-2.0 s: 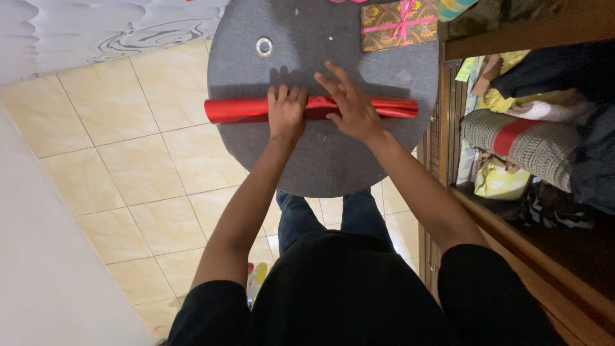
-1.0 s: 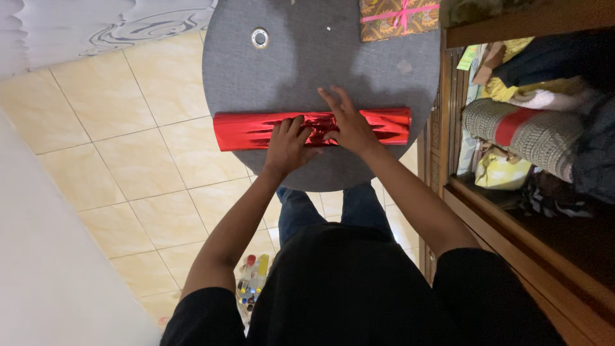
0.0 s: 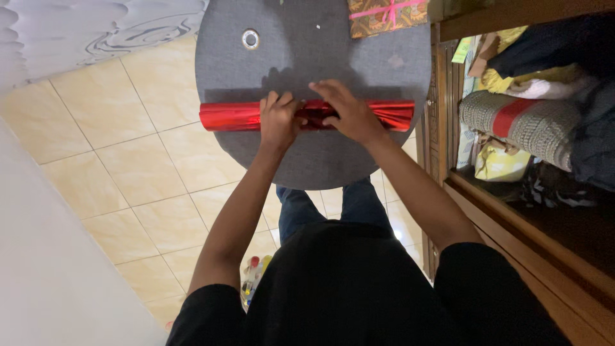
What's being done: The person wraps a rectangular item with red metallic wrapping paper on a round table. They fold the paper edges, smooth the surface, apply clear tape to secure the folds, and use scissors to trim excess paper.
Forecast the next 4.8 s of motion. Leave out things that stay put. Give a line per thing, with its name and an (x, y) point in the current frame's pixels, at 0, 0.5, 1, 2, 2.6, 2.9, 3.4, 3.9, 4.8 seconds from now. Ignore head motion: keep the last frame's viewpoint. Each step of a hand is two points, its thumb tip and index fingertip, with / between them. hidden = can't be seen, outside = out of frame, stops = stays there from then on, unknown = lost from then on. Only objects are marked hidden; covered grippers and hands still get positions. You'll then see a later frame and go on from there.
item wrapped in red metallic paper: (307, 115) (302, 100) (303, 104) (300, 100) (300, 95) (304, 80) (319, 80) (309, 88) (314, 75)
left hand: (305, 120)/(304, 102) (300, 103)/(293, 98) (300, 112)/(293, 111) (296, 105)/(297, 87) (297, 94)/(298, 77) (286, 80)/(285, 69) (296, 85)/(294, 72) (288, 77)/(288, 66) (291, 78)/(288, 64)
right hand: (324, 124)/(314, 85) (319, 98)/(303, 88) (315, 108)/(307, 92) (336, 99)/(320, 53) (337, 97)/(306, 47) (334, 69)/(323, 23) (311, 96)/(335, 36) (305, 122)/(315, 68) (312, 123)/(325, 72)

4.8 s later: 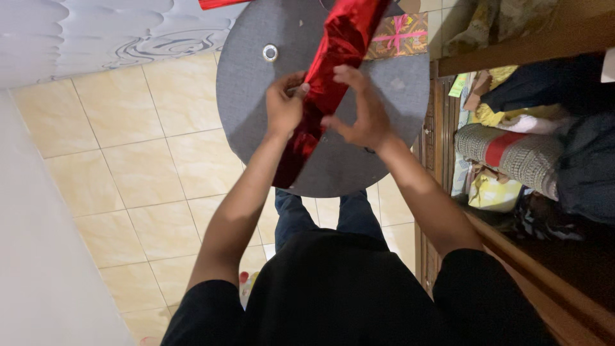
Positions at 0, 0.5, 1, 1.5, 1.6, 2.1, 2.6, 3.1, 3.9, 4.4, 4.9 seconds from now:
item wrapped in red metallic paper: (328, 82) (318, 91) (324, 87) (334, 82) (335, 81) (318, 72) (321, 82) (310, 84) (301, 93) stops
left hand: (306, 85)/(305, 73) (302, 73)/(303, 68) (304, 75)/(309, 70) (315, 83)/(314, 72) (316, 84)/(315, 72) (295, 73)/(295, 62) (299, 84)/(299, 74) (294, 84)/(291, 74) (305, 87)/(305, 74) (303, 78)/(303, 69) (303, 80)/(303, 73)
right hand: (323, 123)/(340, 74) (315, 121)/(329, 70) (318, 122)/(321, 97) (345, 73)/(367, 35) (348, 73)/(367, 31) (367, 65)/(381, 31) (377, 58)/(386, 34) (386, 56)/(400, 37) (324, 95)/(313, 70) (326, 73)/(317, 39) (323, 75)/(317, 33)

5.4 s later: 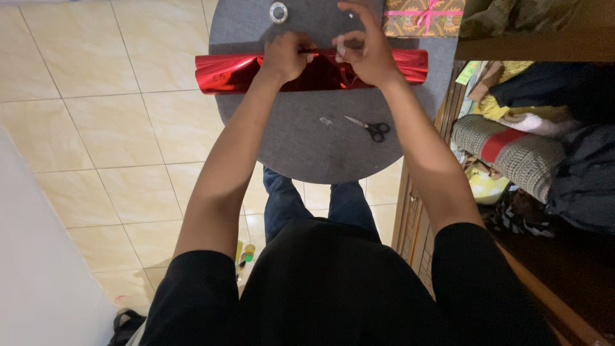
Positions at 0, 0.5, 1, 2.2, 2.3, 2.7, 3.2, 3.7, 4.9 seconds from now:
item wrapped in red metallic paper: (312, 71) (313, 74) (313, 76) (323, 84) (323, 83) (324, 83) (324, 85) (325, 85) (320, 87)
small strip of clear tape: (340, 47) (343, 58) (346, 67) (341, 61) (341, 60) (343, 58) (342, 60) (343, 58) hidden
left hand: (311, 58)/(312, 50) (311, 63)/(313, 51) (315, 68)/(314, 58) (319, 86)/(338, 56) (319, 87)/(338, 55) (319, 89)/(341, 60) (319, 88)/(340, 52) (320, 89)/(340, 51) (333, 80)/(327, 71)
right hand: (337, 54)/(341, 9) (343, 57)/(345, 12) (352, 73)/(330, 28) (349, 67)/(347, 21) (350, 67)/(346, 22) (352, 69)/(351, 21) (349, 70)/(350, 21) (345, 63)/(357, 28) (344, 85)/(347, 30)

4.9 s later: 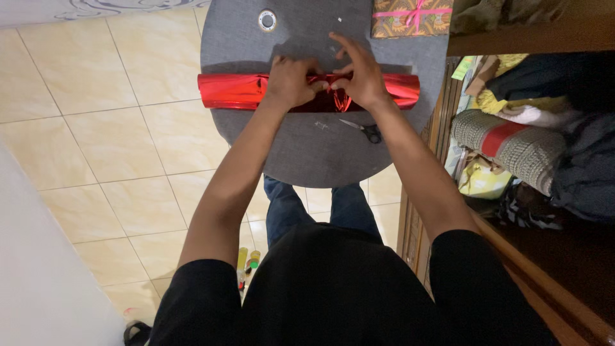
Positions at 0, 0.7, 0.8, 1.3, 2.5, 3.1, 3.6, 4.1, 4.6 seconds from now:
left hand: (322, 84)/(316, 76) (320, 80)/(314, 78) (320, 78)/(314, 75) (319, 77)/(313, 76) (320, 79)/(314, 77) (323, 82)/(317, 79) (326, 87)/(322, 85) (327, 93)/(323, 91) (328, 100)/(325, 85)
right hand: (333, 89)/(332, 36) (330, 75)/(352, 38) (330, 74)/(354, 38) (328, 77)/(352, 44) (329, 76)/(352, 48) (331, 76)/(346, 49) (331, 82)/(337, 79) (333, 81)/(337, 77) (332, 91)/(338, 83)

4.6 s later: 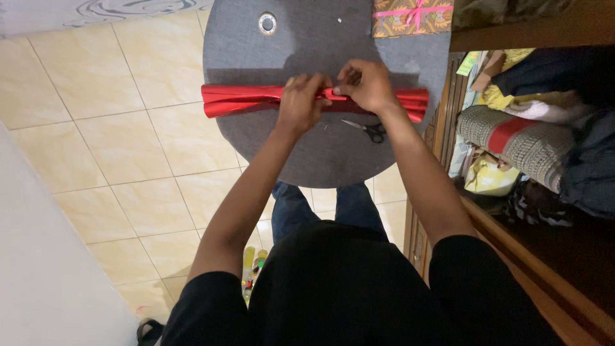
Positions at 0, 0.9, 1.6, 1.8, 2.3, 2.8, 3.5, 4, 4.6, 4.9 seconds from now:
left hand: (331, 100)/(327, 85) (325, 113)/(335, 102) (331, 90)/(336, 71) (332, 93)/(336, 60) (316, 94)/(304, 63) (311, 82)/(305, 76) (309, 84)/(311, 78) (290, 93)/(299, 81) (286, 107)/(301, 82) (287, 101)/(300, 81)
right hand: (335, 90)/(341, 82) (339, 103)/(341, 99) (344, 105)/(346, 85) (338, 96)/(342, 87) (342, 86)/(345, 70) (342, 86)/(346, 75) (323, 88)/(327, 79) (321, 87)/(323, 78) (354, 109)/(361, 98) (351, 107)/(358, 95)

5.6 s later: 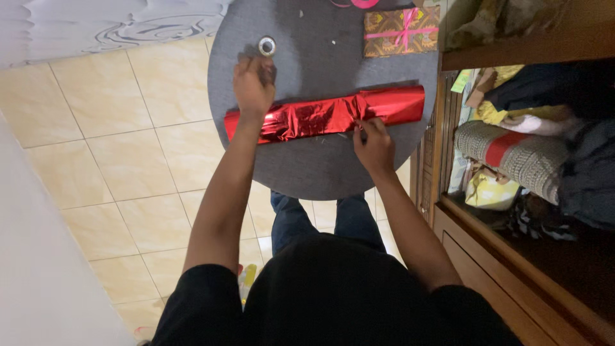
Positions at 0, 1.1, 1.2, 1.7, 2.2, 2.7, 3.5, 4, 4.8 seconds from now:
small roll of clear tape: (267, 45) (311, 29) (342, 32) hidden hidden hidden hidden hidden hidden
left hand: (268, 73)/(271, 63) (310, 44)/outside (337, 46)/outside unknown
right hand: (358, 129)/(359, 122) (359, 125)/(358, 116) (376, 106)/(376, 95) outside unknown

